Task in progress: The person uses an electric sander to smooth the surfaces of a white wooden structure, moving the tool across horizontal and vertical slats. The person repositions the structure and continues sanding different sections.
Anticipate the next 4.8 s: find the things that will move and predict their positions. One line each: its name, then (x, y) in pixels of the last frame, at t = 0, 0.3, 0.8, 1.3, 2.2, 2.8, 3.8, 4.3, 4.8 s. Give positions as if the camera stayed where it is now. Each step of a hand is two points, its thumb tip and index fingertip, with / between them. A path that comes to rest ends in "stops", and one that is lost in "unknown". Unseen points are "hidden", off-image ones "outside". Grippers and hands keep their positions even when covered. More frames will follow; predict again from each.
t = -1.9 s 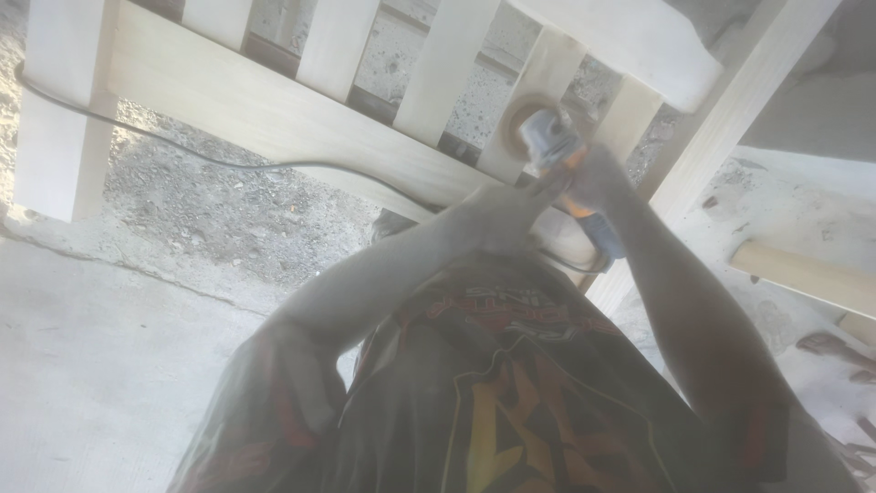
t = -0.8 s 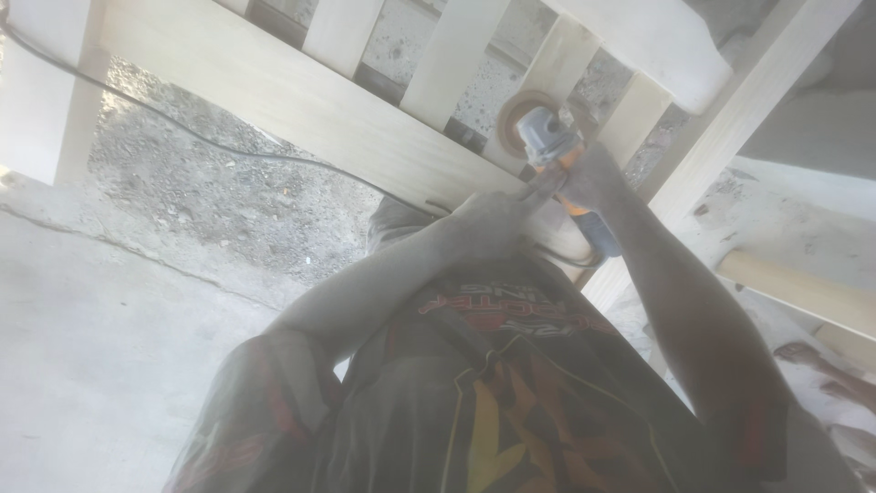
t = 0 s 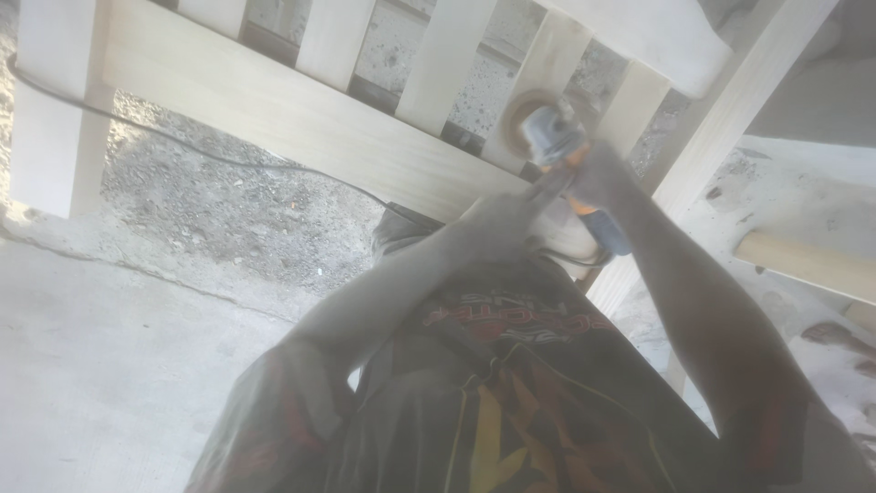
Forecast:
orange and grey corded electric sander: (568, 167) (568, 124) (564, 180) (547, 128) (571, 96) (562, 92) (561, 215) (815, 269) (741, 252)
left hand: (535, 238)/(562, 158) (543, 198)/(559, 122) (529, 247)/(559, 174) (512, 196)/(532, 120) (535, 161)/(566, 85) (521, 152)/(549, 76) (472, 240)/(480, 209) (578, 198)/(562, 184) (449, 247)/(432, 237)
right hand: (554, 161)/(573, 153) (548, 135)/(578, 118) (547, 172)/(559, 166) (528, 128)/(537, 116) (544, 100)/(563, 69) (534, 100)/(560, 89) (549, 228)/(565, 205) (834, 266)/(820, 251) (708, 253)/(727, 241)

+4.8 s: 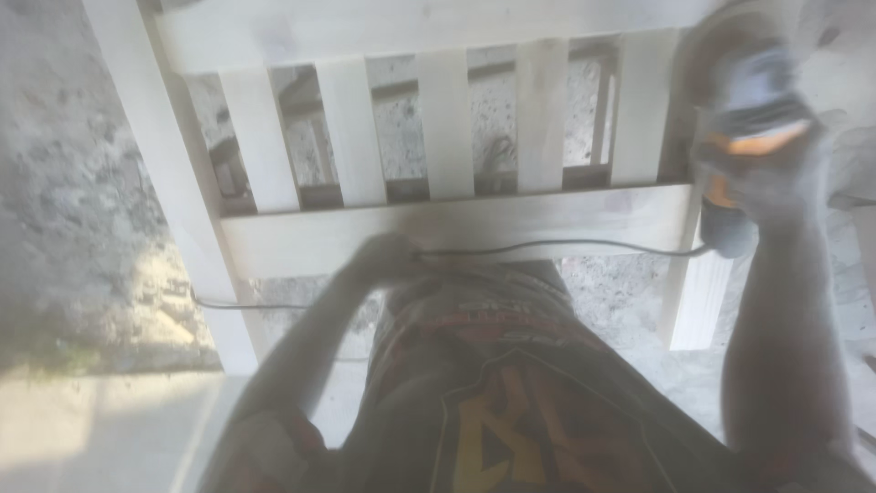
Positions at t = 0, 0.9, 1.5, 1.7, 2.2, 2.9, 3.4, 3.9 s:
orange and grey corded electric sander: (746, 134) (582, 157) (580, 163) (592, 108) (575, 128) (563, 173) (559, 109) (558, 126)
left hand: (429, 269)/(417, 265) (390, 285)/(388, 285) (407, 274)/(392, 274) (404, 271)/(395, 269) (411, 297)/(409, 290) (414, 296)/(415, 277) (412, 290)/(418, 272) (408, 291)/(412, 265)
right hand: (700, 156)/(724, 128) (576, 192)/(587, 164) (574, 188)/(588, 145) (582, 143)/(597, 97) (545, 152)/(586, 148) (556, 196)/(566, 166) (560, 144)/(576, 115) (558, 167)/(569, 132)

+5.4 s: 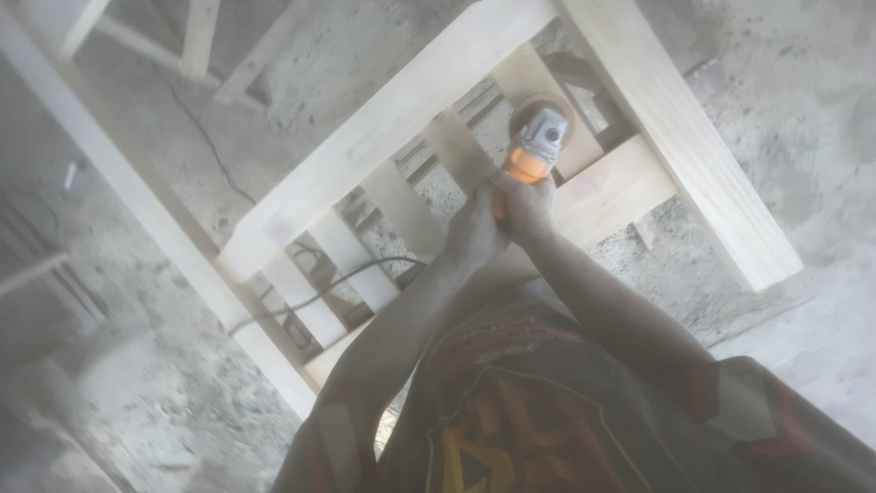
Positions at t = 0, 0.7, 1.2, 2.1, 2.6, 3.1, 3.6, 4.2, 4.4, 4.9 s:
orange and grey corded electric sander: (530, 159) (532, 148) (533, 141) (503, 160) (486, 104) (503, 147) (499, 135) (474, 97) (466, 90) (462, 138)
left hand: (518, 216)/(495, 177) (504, 209)/(498, 147) (500, 203)/(495, 141) (467, 215)/(468, 159) (462, 170)/(450, 111) (473, 204)/(465, 147) (467, 200)/(459, 144) (448, 167)/(438, 100) (434, 169)/(430, 106) (430, 210)/(427, 148)
right hand: (497, 171)/(511, 159) (504, 148)/(508, 146) (503, 143)/(507, 141) (477, 162)/(479, 159) (457, 104)/(462, 105) (477, 146)/(478, 144) (470, 139)/(472, 136) (447, 97)/(455, 98) (439, 95)/(448, 96) (438, 142)/(446, 135)

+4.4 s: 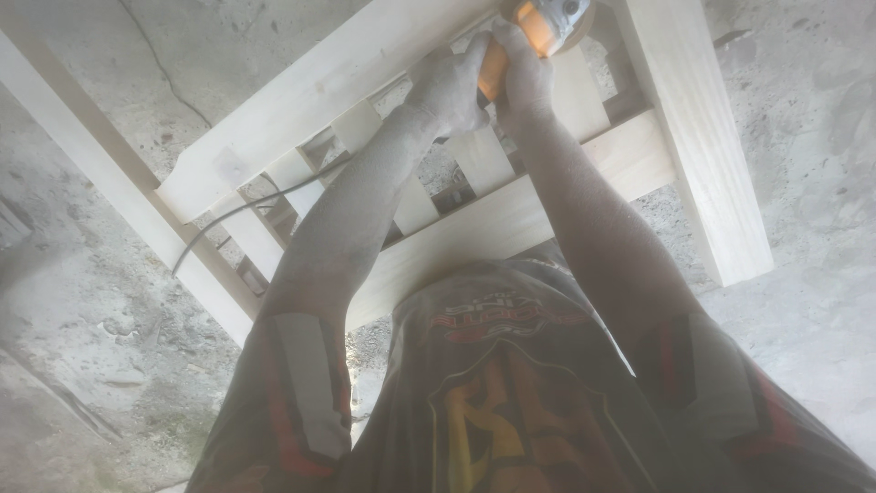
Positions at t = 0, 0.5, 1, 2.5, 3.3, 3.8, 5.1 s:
orange and grey corded electric sander: (532, 29) (519, 90) (557, 144) (570, 100) (564, 74) (588, 101) (545, 56)
left hand: (473, 120)/(483, 40) (464, 170)/(474, 95) (498, 203)/(510, 148) (517, 177)/(518, 114) (505, 149)/(516, 78) (526, 162)/(538, 104) (492, 135)/(496, 67)
right hand: (502, 30)/(506, 31) (490, 91)/(495, 81) (531, 136)/(530, 127) (541, 102)/(537, 95) (536, 70)/(538, 60) (560, 95)/(559, 84) (520, 59)/(516, 51)

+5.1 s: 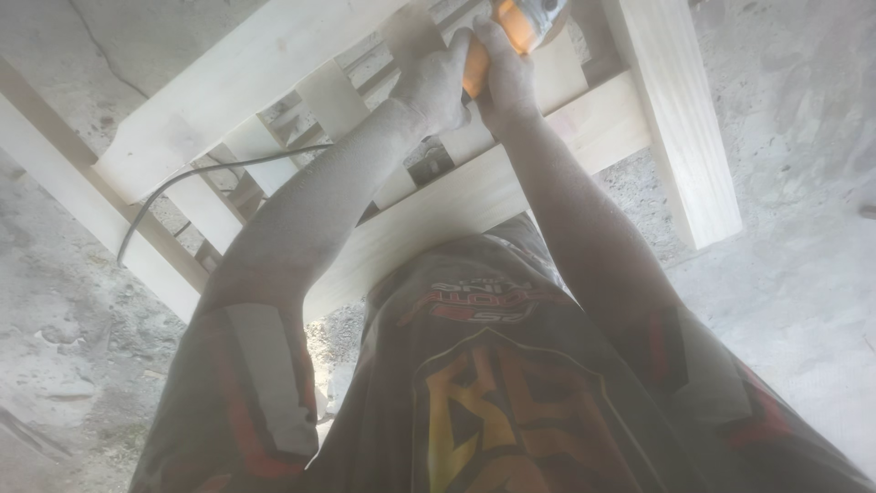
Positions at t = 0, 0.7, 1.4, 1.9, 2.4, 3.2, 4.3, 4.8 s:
orange and grey corded electric sander: (512, 27) (518, 7) (498, 26) (544, 104) (487, 69) (534, 40) (509, 21) (564, 124)
left hand: (460, 108)/(464, 38) (467, 82)/(469, 13) (449, 99)/(450, 19) (487, 162)/(495, 108) (444, 146)/(442, 75) (480, 122)/(483, 47) (475, 116)/(465, 39) (506, 180)/(518, 127)
right hand: (488, 29)/(483, 23) (491, 0)/outside (476, 16)/(473, 12) (521, 98)/(512, 93) (456, 67)/(462, 55) (509, 39)/(506, 35) (484, 26)/(480, 17) (544, 116)/(539, 109)

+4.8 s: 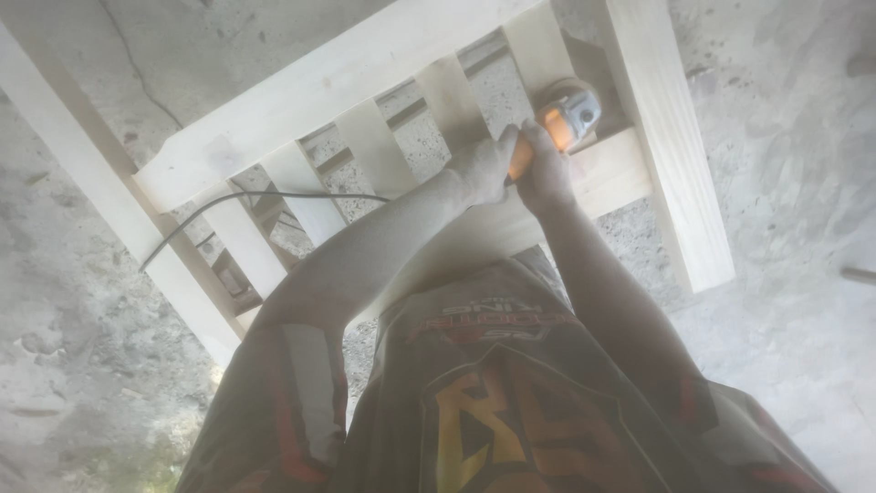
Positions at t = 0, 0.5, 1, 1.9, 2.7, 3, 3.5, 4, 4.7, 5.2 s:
orange and grey corded electric sander: (553, 129) (554, 126) (547, 92) (538, 110) (555, 114) (522, 123) (529, 47) (562, 119) (586, 160) (529, 101)
left hand: (498, 184)/(508, 132) (499, 183)/(508, 129) (498, 155)/(500, 95) (479, 171)/(490, 112) (499, 168)/(510, 109) (466, 177)/(480, 120) (479, 124)/(482, 47) (504, 177)/(515, 116) (543, 207)/(538, 168) (422, 260)/(402, 258)
right hand: (533, 120)/(529, 115) (534, 123)/(528, 118) (524, 90)/(516, 84) (515, 110)/(508, 105) (534, 110)/(529, 102) (501, 115)/(500, 113) (508, 39)/(502, 37) (539, 113)/(536, 103) (563, 158)/(560, 145) (517, 97)/(497, 52)

